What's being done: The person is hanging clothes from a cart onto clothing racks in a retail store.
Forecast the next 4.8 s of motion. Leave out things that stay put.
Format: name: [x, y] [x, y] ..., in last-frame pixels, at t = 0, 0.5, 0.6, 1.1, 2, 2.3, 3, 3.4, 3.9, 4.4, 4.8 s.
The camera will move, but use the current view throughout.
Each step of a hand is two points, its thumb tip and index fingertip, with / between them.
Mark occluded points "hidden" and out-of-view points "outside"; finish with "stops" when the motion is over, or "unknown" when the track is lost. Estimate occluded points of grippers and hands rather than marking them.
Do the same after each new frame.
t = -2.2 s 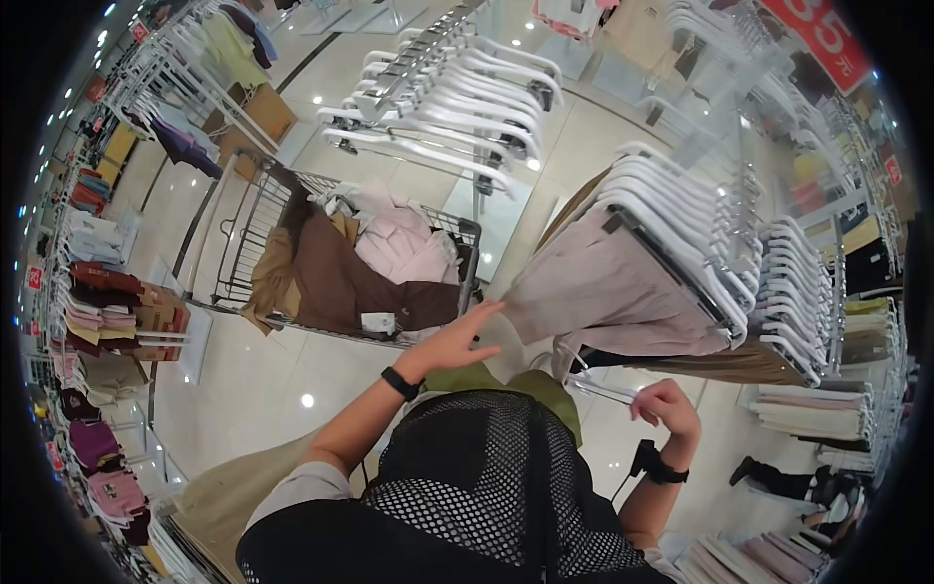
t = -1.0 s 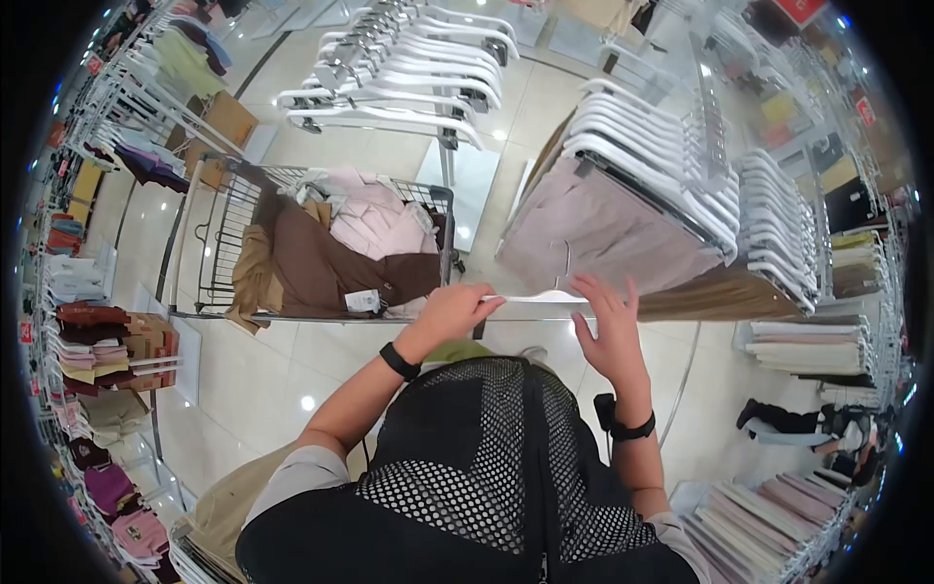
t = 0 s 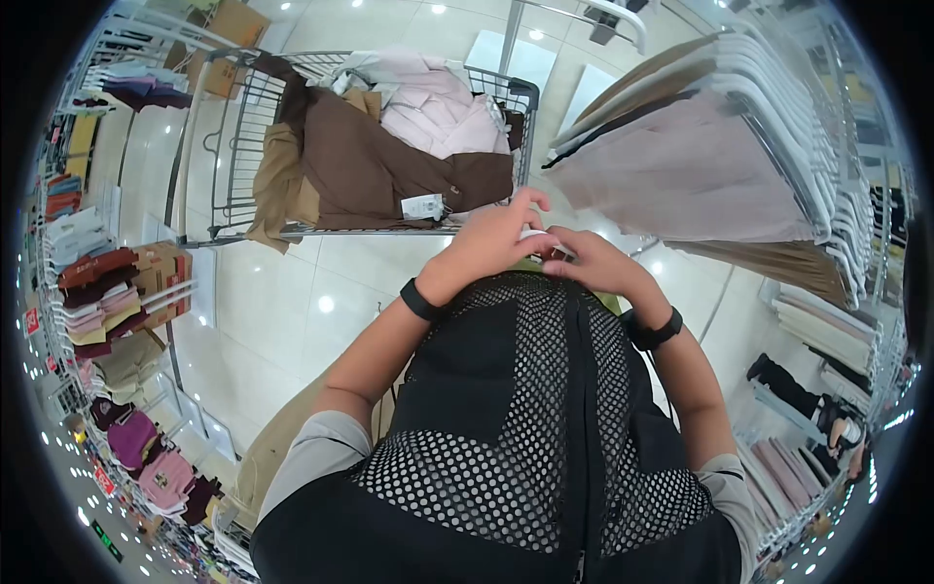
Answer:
white clip hanger: [543, 242] [630, 294] [630, 316] [618, 372] [722, 351] [726, 340] [738, 346] [757, 332] [759, 344] [753, 347] [737, 330]
dark brown shorts: [372, 172] [388, 160] [392, 160] [533, 185] [732, 323] [732, 322] [748, 315] [723, 313] [721, 332] stops
left hand: [543, 232]/[537, 208] [443, 194]/[449, 179] [439, 192]/[444, 176] [575, 154]/[582, 130] [744, 334]/[747, 299] [731, 331]/[751, 293] [720, 299]/[728, 285] [721, 316]/[727, 304] [719, 329]/[729, 318] [721, 333]/[730, 323] [726, 341]/[728, 317]
right hand: [545, 266]/[546, 244] [619, 279]/[623, 291] [629, 303]/[629, 319] [625, 337]/[619, 348] [717, 347]/[730, 330] [719, 344]/[724, 335] [733, 353]/[743, 333] [748, 337]/[755, 319] [753, 344]/[762, 336] [746, 346]/[753, 346] [735, 338]/[744, 326]

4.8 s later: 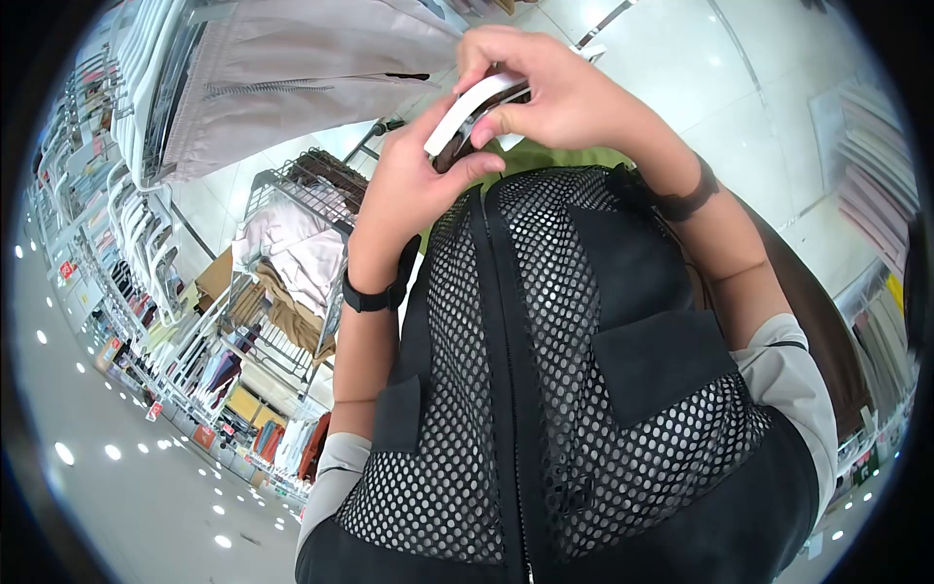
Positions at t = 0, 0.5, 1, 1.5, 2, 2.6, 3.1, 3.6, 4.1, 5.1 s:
white clip hanger: [489, 93] [451, 67] [418, 33] [459, 92] [483, 103] [432, 113] [430, 109] [437, 106] [448, 83] [456, 25]
dark brown shorts: [464, 139] [474, 133] [439, 112] [482, 107] [535, 82] [526, 104] [482, 106] [488, 110] [512, 114] [490, 45]
left hand: [491, 134]/[468, 96] [426, 123]/[416, 99] [361, 136]/[356, 113] [405, 178]/[403, 182] [490, 136]/[461, 63] [451, 122]/[444, 101] [454, 117]/[435, 97] [454, 121]/[435, 103] [469, 104]/[450, 82] [397, 156]/[374, 132]
right hand: [480, 121]/[468, 88] [546, 78]/[557, 92] [526, 38]/[518, 29] [529, 45]/[518, 51] [501, 127]/[493, 103] [522, 97]/[519, 80] [480, 100]/[475, 87] [472, 101]/[467, 79] [476, 82]/[473, 60] outside

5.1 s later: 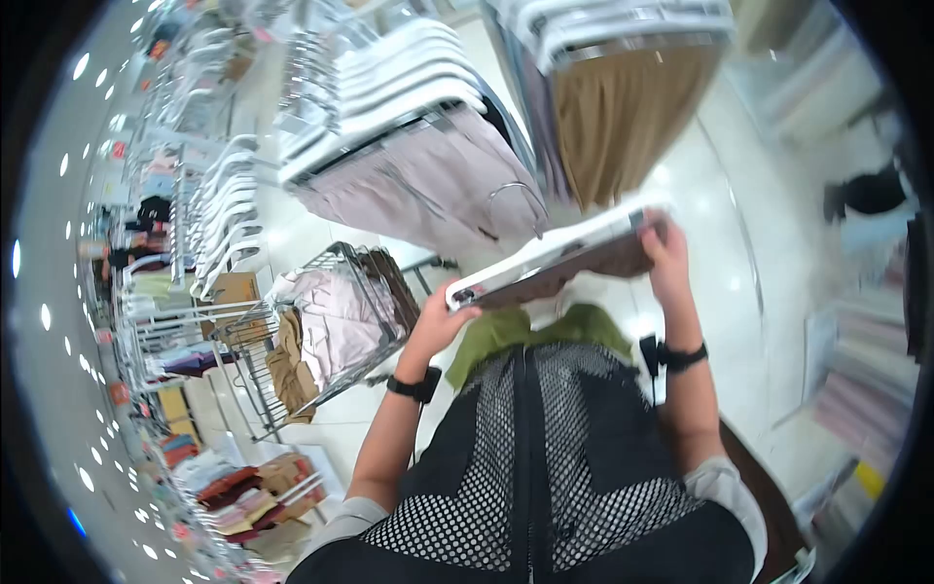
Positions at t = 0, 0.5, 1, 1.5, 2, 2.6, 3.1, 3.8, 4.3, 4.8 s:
white clip hanger: [555, 245] [458, 199] [371, 157] [398, 171] stops
dark brown shorts: [569, 270] [470, 251] [388, 189] [408, 192] hidden hidden hidden hidden [406, 200] [406, 200]
white clip hanger: hidden [370, 37] [370, 37] [370, 37] [370, 37] [370, 37] [382, 48] [379, 19] outside outside
bunch of shorts on white hangers: [391, 109] [391, 109] [391, 109] [391, 109] [374, 121] [368, 110] [371, 109] [381, 123] [409, 127] [364, 102]
left hand: [474, 312]/[466, 286] [363, 269]/[361, 253] [290, 202]/[310, 199] [293, 205]/[310, 195] [272, 152]/[296, 127] [297, 123]/[308, 120] [300, 123]/[308, 124] [303, 140]/[308, 128] [323, 177]/[325, 162] [293, 190]/[290, 171]
right hand: [638, 246]/[635, 230] [561, 207]/[570, 184] [501, 154]/[496, 134] [523, 153]/[527, 135] [454, 25]/[457, 30] [450, 4]/outside [448, 9]/outside outside outside outside

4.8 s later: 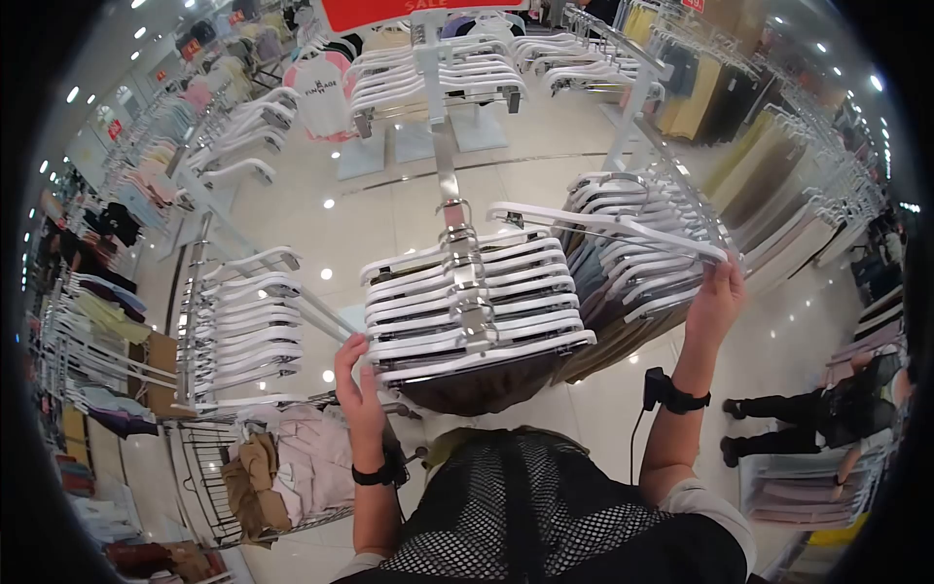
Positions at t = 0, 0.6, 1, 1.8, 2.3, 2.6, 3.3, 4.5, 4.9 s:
white clip hanger: [485, 356] [479, 344] [469, 326] [455, 271] [472, 258] stops
dark brown shorts: [482, 385] [509, 380] [496, 368] [482, 315] [467, 322] stops
white clip hanger: [610, 225] [673, 421] [655, 391] [582, 354] [595, 372] [553, 422] [461, 470] [430, 498] [500, 498]
tan shorts: [255, 489] [255, 489] [255, 489] [255, 489] [255, 489] [255, 489] [255, 489] [251, 495] [309, 517]
bunch of shorts on white hangers: [470, 295] [487, 293] [486, 271] [462, 224] [468, 219] stops
left hand: [369, 363]/[369, 341] [484, 338]/[452, 318] [452, 308]/[440, 286] [444, 251]/[437, 230] [472, 304]/[459, 279] [488, 474]/[488, 457] [404, 514]/[395, 501] [267, 470]/[260, 462] [359, 520]/[364, 518]
right hand: [728, 262]/[725, 247] [724, 391]/[716, 388] [693, 380]/[690, 378] [616, 347]/[614, 339] [646, 350]/[641, 346] [628, 372]/[618, 371] [527, 447]/[518, 433] [422, 493]/[421, 487] [496, 500]/[492, 490]

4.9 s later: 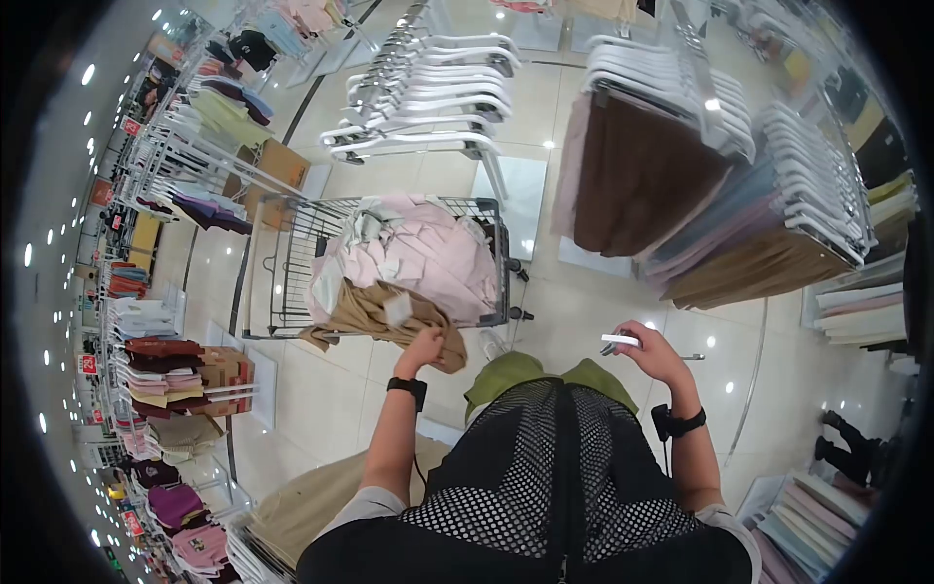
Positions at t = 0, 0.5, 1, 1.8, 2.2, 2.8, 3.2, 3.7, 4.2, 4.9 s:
white clip hanger: [622, 342] [685, 396] [686, 356] [591, 308] [589, 296] [669, 255] [676, 241] [619, 278] [583, 277] [577, 257]
tan shorts: [391, 317] [602, 346] [643, 374] [524, 307] [555, 306] [646, 293] [646, 275] [588, 296] [543, 302] [569, 295]
left hand: [447, 332]/[452, 334] [636, 394]/[640, 396] [646, 356]/[652, 359] [542, 307]/[547, 287] [571, 303]/[571, 289] [635, 251]/[628, 235] [627, 226]/[617, 218] [540, 274]/[536, 281] [529, 280]/[530, 256] [575, 264]/[578, 250]
right hand: [618, 341]/[617, 331] [677, 400]/[674, 383] [685, 365]/[687, 354] [580, 310]/[588, 302] [578, 302]/[587, 289] [652, 322]/[657, 314] [695, 281]/[685, 265] [658, 299]/[661, 298] [596, 295]/[604, 298] [595, 282]/[600, 277]

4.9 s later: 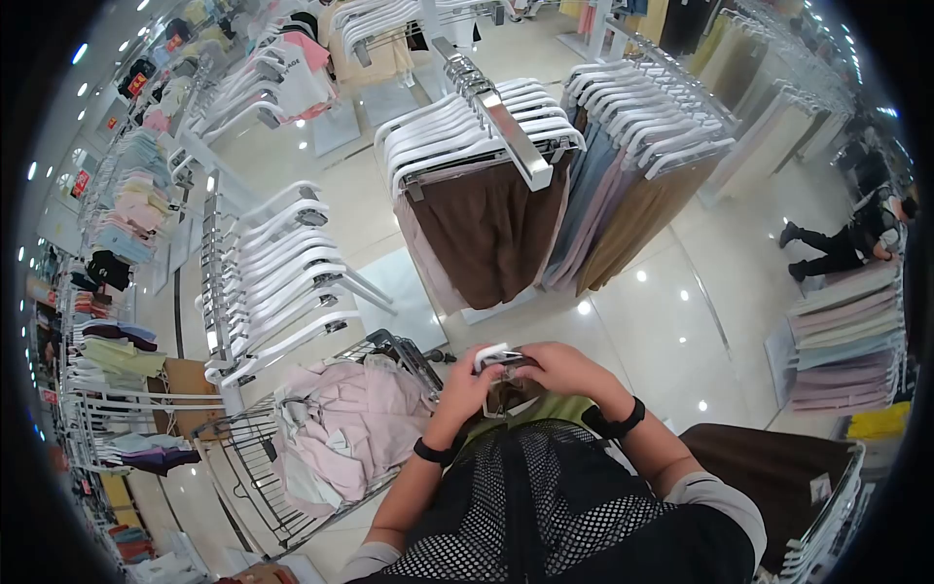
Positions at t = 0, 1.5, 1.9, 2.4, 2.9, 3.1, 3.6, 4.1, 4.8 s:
white clip hanger: [493, 355] [573, 256] [565, 250] [576, 231] [525, 169] [511, 173] [502, 177] stops
tan shorts: [508, 391] [576, 294] [567, 298] [575, 248] [535, 202] [510, 209] [498, 213] [513, 254] [513, 254]
left hand: [495, 362]/[490, 347] [559, 298]/[555, 275] [510, 330]/[465, 305] [494, 264]/[473, 256] [439, 190]/[407, 178] [416, 207]/[384, 204] [411, 213]/[376, 207] [463, 263]/[444, 260] [492, 398]/[491, 396]
right hand: [522, 367]/[524, 358] [603, 258]/[599, 252] [650, 239]/[642, 229] [639, 189]/[633, 185] [583, 156]/[570, 149] [577, 155]/[568, 150] [567, 162]/[563, 153] [564, 205]/[565, 198] [608, 253]/[603, 247]

